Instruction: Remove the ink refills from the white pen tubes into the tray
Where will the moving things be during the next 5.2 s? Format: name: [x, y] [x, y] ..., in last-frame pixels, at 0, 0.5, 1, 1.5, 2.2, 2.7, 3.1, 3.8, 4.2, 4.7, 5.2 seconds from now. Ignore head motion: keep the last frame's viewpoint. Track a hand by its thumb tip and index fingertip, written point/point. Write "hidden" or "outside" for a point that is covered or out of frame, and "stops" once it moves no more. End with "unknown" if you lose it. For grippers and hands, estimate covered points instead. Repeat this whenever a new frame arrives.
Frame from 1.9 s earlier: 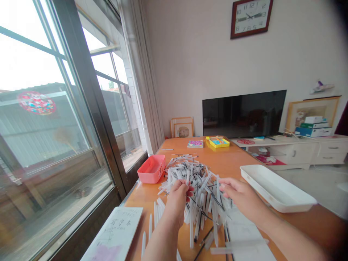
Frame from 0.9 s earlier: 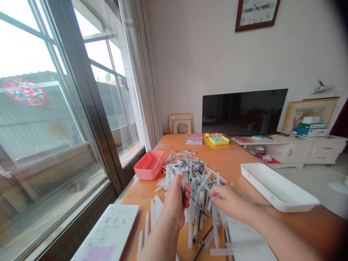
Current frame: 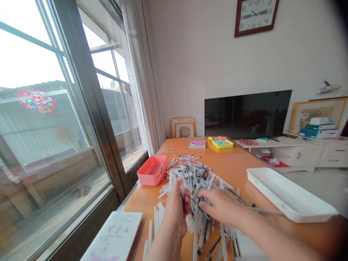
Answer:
white pen tube: [183, 192] [183, 193] [183, 194] [182, 194] [182, 194] [182, 193] [194, 192] [208, 196] [208, 195] [209, 196] [211, 198]
left hand: [180, 178]/[189, 195] [181, 179]/[190, 194] [179, 183]/[190, 194] [180, 185]/[189, 192] [181, 187]/[189, 192] [181, 187]/[190, 193] [192, 188]/[203, 197] [208, 193]/[215, 210] [208, 194]/[214, 210] [210, 194]/[213, 210] [214, 195]/[216, 213]
right hand: [203, 204]/[201, 200] [207, 188]/[205, 189] [200, 189]/[198, 189] [204, 189]/[201, 189] [199, 192]/[199, 187] [195, 189]/[197, 188] [206, 188]/[207, 189] [220, 194]/[217, 192] [220, 195]/[216, 195] [219, 196]/[215, 198] [219, 199]/[218, 202]

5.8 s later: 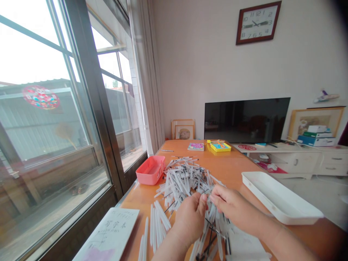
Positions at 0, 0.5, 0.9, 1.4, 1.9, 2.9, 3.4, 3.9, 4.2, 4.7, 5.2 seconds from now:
left hand: [207, 195]/[207, 211] [208, 197]/[208, 212] [206, 197]/[208, 212] [208, 198]/[208, 212] [207, 204]/[211, 207] [179, 177]/[178, 180] [171, 177]/[171, 181] [172, 178]/[172, 183] [171, 178]/[170, 183] [178, 179]/[176, 185] [182, 180]/[180, 186]
right hand: [211, 195]/[219, 206] [211, 195]/[220, 208] [214, 190]/[220, 207] [211, 195]/[220, 207] [212, 189]/[223, 201] [211, 190]/[217, 200] [200, 206]/[194, 209] [201, 205]/[197, 207] [199, 201]/[199, 204] [199, 204]/[199, 207] [199, 199]/[199, 204]

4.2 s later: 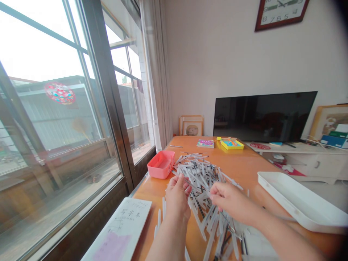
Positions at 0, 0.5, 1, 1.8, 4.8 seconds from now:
white pen tube: [204, 196] [211, 196] [211, 191] [213, 190] [282, 184]
left hand: [185, 173]/[183, 178] [192, 174]/[189, 180] [197, 175]/[194, 181] [200, 177]/[199, 183] [224, 187]/[218, 189]
right hand: [213, 197]/[213, 201] [214, 200]/[214, 204] [214, 195]/[213, 200] [217, 195]/[219, 201] [275, 194]/[287, 203]

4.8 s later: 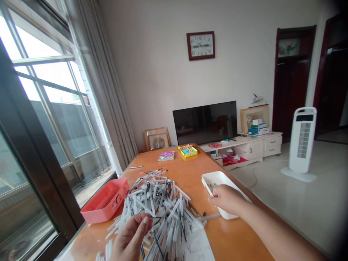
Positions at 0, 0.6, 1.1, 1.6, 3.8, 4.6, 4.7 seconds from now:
white pen tube: [211, 189] [205, 189] [208, 201] stops
white pen tube: hidden [213, 246] [207, 242] [202, 237] [206, 231] [196, 220] [191, 221]
thin black ink refill: [152, 217] [141, 222] [132, 225] [142, 229] hidden hidden hidden
left hand: [151, 221]/[151, 223] [138, 217]/[142, 221] [126, 217]/[132, 219] [142, 226]/[146, 232] [117, 236]/[116, 240] [118, 221]/[120, 216] [131, 223]/[135, 218]
right hand: [211, 199]/[219, 205] [206, 193]/[212, 198] unknown

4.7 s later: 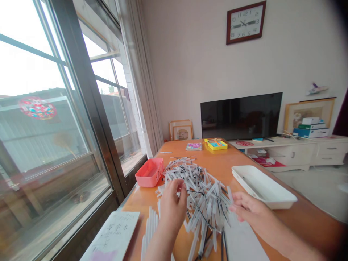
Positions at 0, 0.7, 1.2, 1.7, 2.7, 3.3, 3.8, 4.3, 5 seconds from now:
white pen tube: [232, 199] [211, 184] [207, 184] [203, 178] [200, 180] [195, 188] [187, 188] [178, 187] [180, 186]
left hand: [184, 186]/[184, 184] [176, 178]/[180, 182] [180, 180]/[182, 180] [181, 180]/[183, 179] [197, 191]/[203, 190] [196, 191]/[203, 192] [188, 185]/[193, 183] [180, 181]/[184, 179] [181, 182]/[184, 181]
right hand: [233, 205]/[229, 200] [211, 188]/[212, 191] [206, 193]/[208, 198] [202, 178]/[200, 176] [208, 162]/[204, 164] [199, 175]/[197, 172] [213, 188]/[209, 189] [212, 192]/[210, 193] [203, 183]/[203, 185]

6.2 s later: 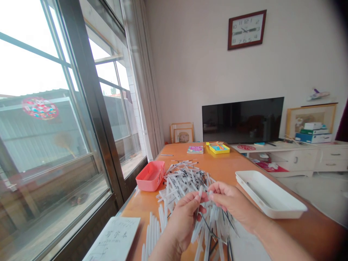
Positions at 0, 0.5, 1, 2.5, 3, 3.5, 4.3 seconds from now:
white pen tube: [200, 197] [178, 191] [176, 191] [182, 192] [183, 193] [187, 194] [209, 199]
left hand: [200, 195]/[205, 196] [177, 184]/[176, 183] [174, 183]/[172, 184] [181, 185]/[180, 183] [182, 185]/[180, 182] [188, 188]/[190, 186] [211, 202]/[215, 202]
right hand: [211, 194]/[209, 194] [200, 209]/[203, 209] [192, 208]/[191, 210] unknown

